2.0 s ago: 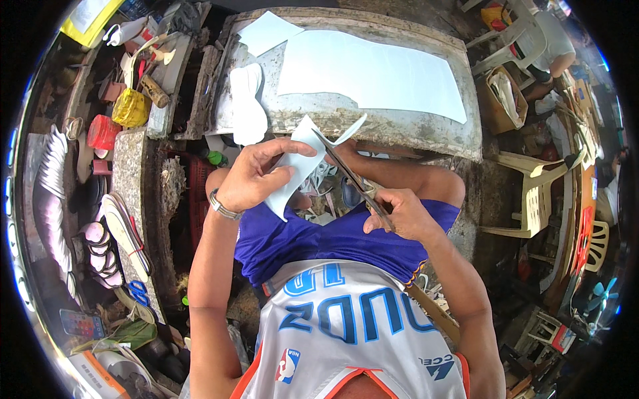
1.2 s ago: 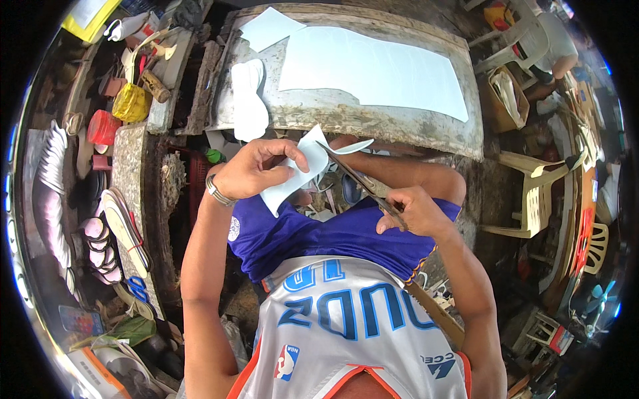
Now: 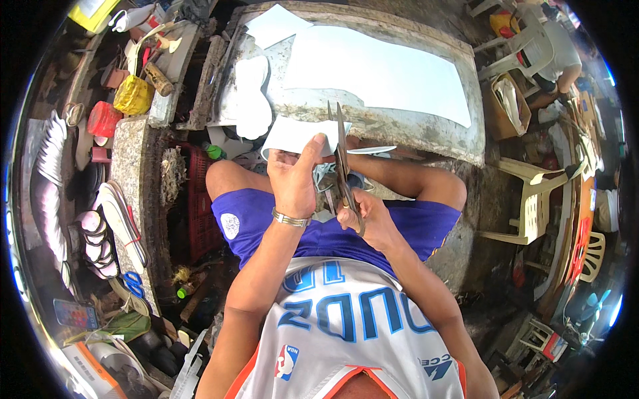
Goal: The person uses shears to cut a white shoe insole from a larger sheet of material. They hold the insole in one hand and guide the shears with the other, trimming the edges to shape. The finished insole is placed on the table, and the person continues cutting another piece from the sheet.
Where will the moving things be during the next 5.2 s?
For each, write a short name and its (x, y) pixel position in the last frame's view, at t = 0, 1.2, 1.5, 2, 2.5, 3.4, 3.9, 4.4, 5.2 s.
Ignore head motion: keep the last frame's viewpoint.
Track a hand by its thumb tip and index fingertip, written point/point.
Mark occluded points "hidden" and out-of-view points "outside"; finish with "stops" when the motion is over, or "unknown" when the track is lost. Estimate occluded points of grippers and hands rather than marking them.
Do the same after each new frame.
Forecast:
large metal shears: (342, 172) (346, 171) (345, 175) (349, 178) (348, 181) (341, 190) stops
white shoe insole: (300, 137) (297, 133) (297, 130) (298, 128) (302, 127) (297, 120) (309, 129) stops
left hand: (317, 138)/(302, 132) (321, 143)/(305, 132) (320, 143)/(306, 124) (322, 146)/(309, 120) (322, 151)/(312, 121) (299, 123)/(299, 109) (312, 134)/(309, 118) (311, 136)/(308, 121) (300, 128)/(295, 115)
right hand: (335, 216)/(340, 211) (334, 218)/(350, 214) (337, 221)/(351, 214) (344, 228)/(361, 217) (347, 233)/(363, 224) (342, 239)/(357, 233) (336, 228)/(350, 225) (334, 229)/(350, 226) (332, 229)/(343, 225)

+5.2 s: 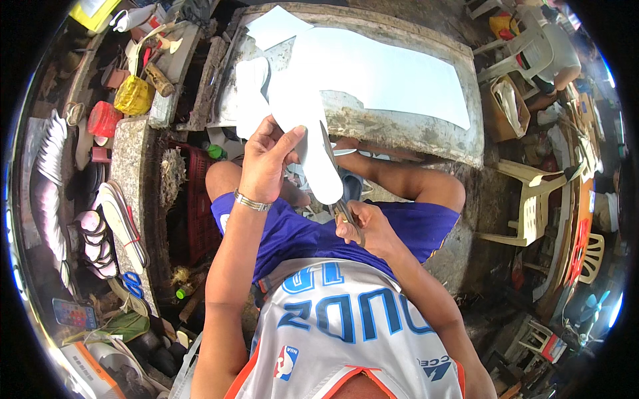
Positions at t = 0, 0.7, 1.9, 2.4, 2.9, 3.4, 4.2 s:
large metal shears: (339, 190) (341, 180) (342, 172) (335, 175) (340, 177) (341, 179) (342, 182)
white shoe insole: (309, 135) (313, 142) (318, 146) (311, 152) (313, 158) (313, 155) (305, 155)
left hand: (300, 130)/(295, 117) (309, 143)/(303, 129) (315, 155)/(307, 139) (307, 139)/(296, 121) (315, 149)/(304, 134) (315, 151)/(303, 132) (311, 155)/(300, 130)
right hand: (331, 231)/(342, 226) (334, 223)/(334, 217) (330, 224)/(331, 213) (329, 228)/(331, 220) (334, 225)/(337, 218) (332, 227)/(337, 216) (335, 231)/(346, 222)

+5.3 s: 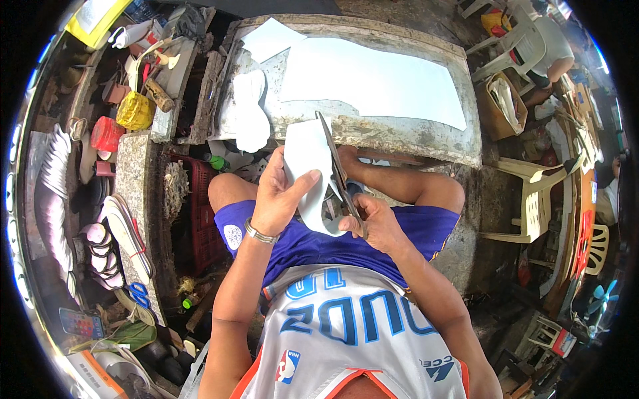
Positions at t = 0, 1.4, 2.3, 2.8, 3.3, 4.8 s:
large metal shears: (340, 180) (331, 170) (338, 173) (339, 174) (341, 182) (346, 196)
white shoe insole: (310, 172) (296, 145) (306, 163) (303, 166) (297, 168) (293, 180)
left hand: (316, 172)/(305, 148) (302, 152)/(309, 143) (316, 168)/(318, 158) (313, 169)/(315, 160) (305, 179)/(308, 170) (297, 196)/(294, 187)
right hand: (336, 225)/(347, 219) (326, 224)/(337, 220) (335, 222)/(342, 217) (335, 225)/(346, 218) (342, 233)/(356, 225) (357, 244)/(372, 234)

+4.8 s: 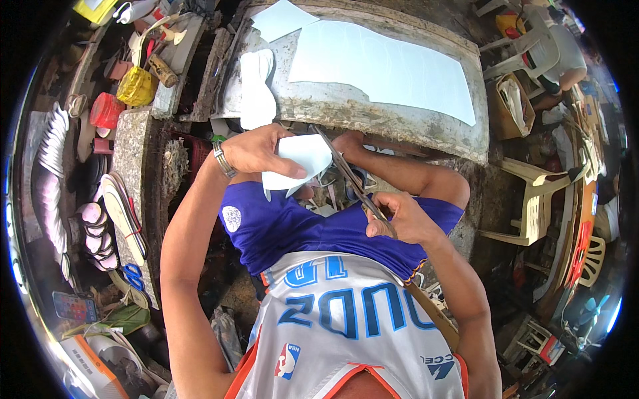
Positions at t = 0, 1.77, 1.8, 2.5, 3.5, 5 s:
large metal shears: (353, 182) (357, 188) (357, 189) (362, 195) (374, 170) (395, 65)
white shoe insole: (300, 162) (302, 173) (302, 173) (302, 180) (312, 177) (352, 171)
left hand: (303, 179)/(300, 169) (307, 193)/(309, 177) (306, 194)/(308, 177) (299, 200)/(300, 184) (322, 192)/(319, 182) (350, 189)/(353, 163)
right hand: (362, 232)/(376, 222) (373, 237)/(388, 223) (374, 237)/(389, 223) (381, 242)/(399, 225) (351, 215)/(357, 192) (346, 118)/(353, 116)

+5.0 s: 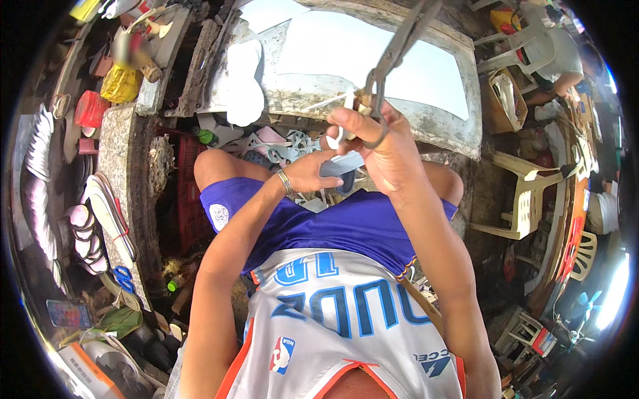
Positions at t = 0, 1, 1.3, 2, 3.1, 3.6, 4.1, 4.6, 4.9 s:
large metal shears: (391, 58) (341, 206) (334, 193) (337, 185) (336, 183) (335, 181) (335, 185) (339, 174) (339, 173)
white shoe insole: (341, 165) (245, 66) stops
angular white sheet piece: hidden (279, 128) (280, 123) (294, 111) (294, 110) (294, 109) (295, 111) (305, 122) (305, 126)
left hand: (340, 184)/(343, 158) (282, 128)/(276, 119) (281, 117)/(277, 113) (298, 109)/(285, 100) (301, 114)/(288, 98) (303, 113)/(290, 95) (303, 116)/(290, 96) (311, 129)/(300, 111) (317, 131)/(301, 113)
right hand: (338, 114)/(345, 111) (340, 244)/(334, 235) (329, 239)/(332, 227) (331, 231)/(338, 221) (330, 233)/(339, 221) (329, 233)/(340, 223) (329, 235)/(341, 227) (331, 225)/(338, 219) (330, 224)/(339, 216)

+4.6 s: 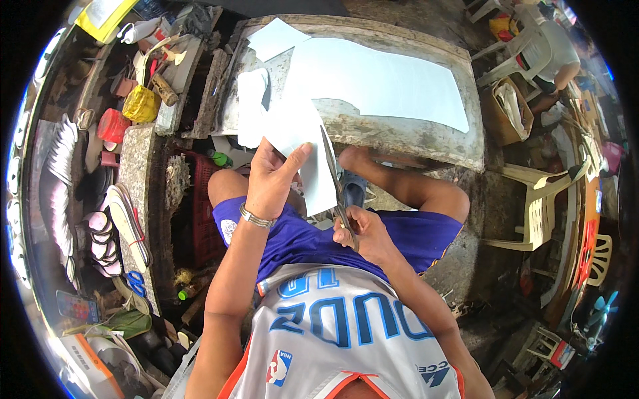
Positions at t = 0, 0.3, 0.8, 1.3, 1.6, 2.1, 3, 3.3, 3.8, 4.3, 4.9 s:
left hand: (306, 147)/(297, 132) (311, 149)/(298, 133) (311, 151)/(297, 132) (299, 133)/(284, 117) (302, 143)/(284, 128) (305, 148)/(284, 128) (305, 151)/(286, 132) (304, 151)/(285, 131) (307, 157)/(287, 131) (308, 158)/(282, 123) (301, 162)/(275, 119)
right hand: (329, 237)/(338, 232) (329, 235)/(338, 229) (327, 236)/(338, 232) (328, 234)/(336, 229) (330, 229)/(335, 222) (331, 231)/(330, 218) (325, 235)/(338, 228) (329, 236)/(343, 230) (334, 229)/(337, 215) (336, 235)/(348, 226) (342, 236)/(353, 229)

